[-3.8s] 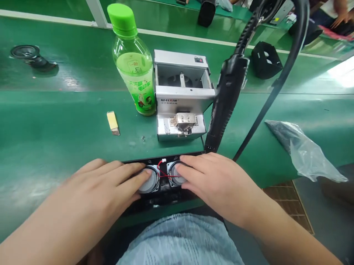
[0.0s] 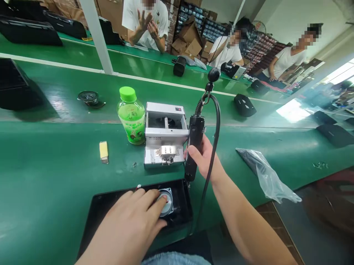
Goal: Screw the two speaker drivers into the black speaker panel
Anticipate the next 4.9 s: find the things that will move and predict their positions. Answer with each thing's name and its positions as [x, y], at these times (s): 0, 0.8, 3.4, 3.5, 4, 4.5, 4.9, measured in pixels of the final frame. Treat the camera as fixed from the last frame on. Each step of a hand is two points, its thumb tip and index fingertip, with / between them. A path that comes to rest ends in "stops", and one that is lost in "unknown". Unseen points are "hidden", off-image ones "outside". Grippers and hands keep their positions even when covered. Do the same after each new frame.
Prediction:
black electric screwdriver: [194, 147] [193, 103] hidden [217, 158] [205, 107] [212, 108] [205, 111]
left hand: [157, 213]/[165, 199] [157, 214]/[167, 195] [162, 210]/[164, 196] [161, 210]/[165, 196] [158, 212]/[166, 195] [160, 210]/[166, 192] [161, 210]/[165, 191]
right hand: [187, 147]/[189, 142] [185, 122]/[172, 104] unknown

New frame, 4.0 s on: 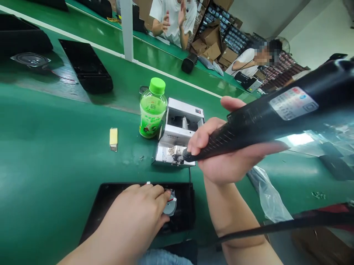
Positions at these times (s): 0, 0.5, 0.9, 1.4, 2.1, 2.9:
black electric screwdriver: [268, 119] [267, 122] [258, 122] [254, 118] [291, 247] [243, 235]
left hand: [159, 211]/[169, 195] [162, 210]/[169, 192] [162, 210]/[168, 191] [162, 209]/[169, 192] [162, 209]/[168, 195] [167, 213]/[168, 197]
right hand: [324, 119]/[214, 98] [286, 130]/[222, 111] [280, 132]/[226, 96] [275, 131]/[224, 94] outside/[287, 201] [256, 235]/[243, 211]

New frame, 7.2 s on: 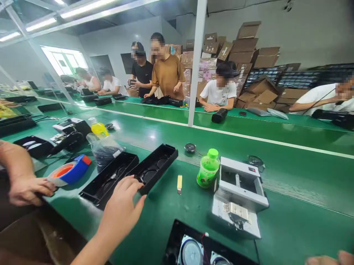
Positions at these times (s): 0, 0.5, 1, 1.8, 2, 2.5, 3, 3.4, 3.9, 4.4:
round silver speaker driver: [221, 261] [221, 261] [221, 261] outside outside outside stops
black electric screwdriver: hidden outside [308, 202] [313, 213] [284, 224] [241, 222] [224, 226] [204, 227] [223, 228] [232, 227]
deep black speaker housing: [152, 168] [156, 182] stops

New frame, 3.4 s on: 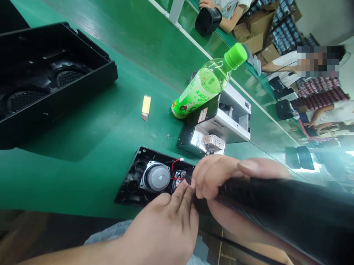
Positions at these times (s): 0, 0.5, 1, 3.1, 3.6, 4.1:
round silver speaker driver: [183, 182] [182, 183] [184, 182] [198, 192] hidden hidden
black electric screwdriver: hidden [274, 182] [303, 183] hidden hidden hidden
left hand: [193, 218]/[192, 201] [190, 220]/[191, 202] [193, 221]/[191, 201] [186, 195]/[196, 197] unknown

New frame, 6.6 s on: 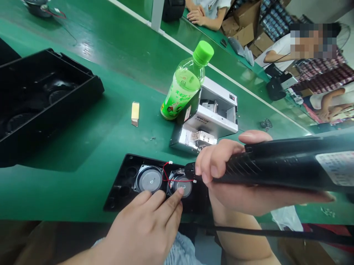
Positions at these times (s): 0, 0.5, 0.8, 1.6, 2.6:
black electric screwdriver: [282, 163] [279, 174] [307, 161] hidden outside
left hand: [170, 216]/[181, 205] [172, 212]/[180, 201] [171, 210]/[179, 199] [172, 212]/[180, 204] [134, 205]/[141, 187]

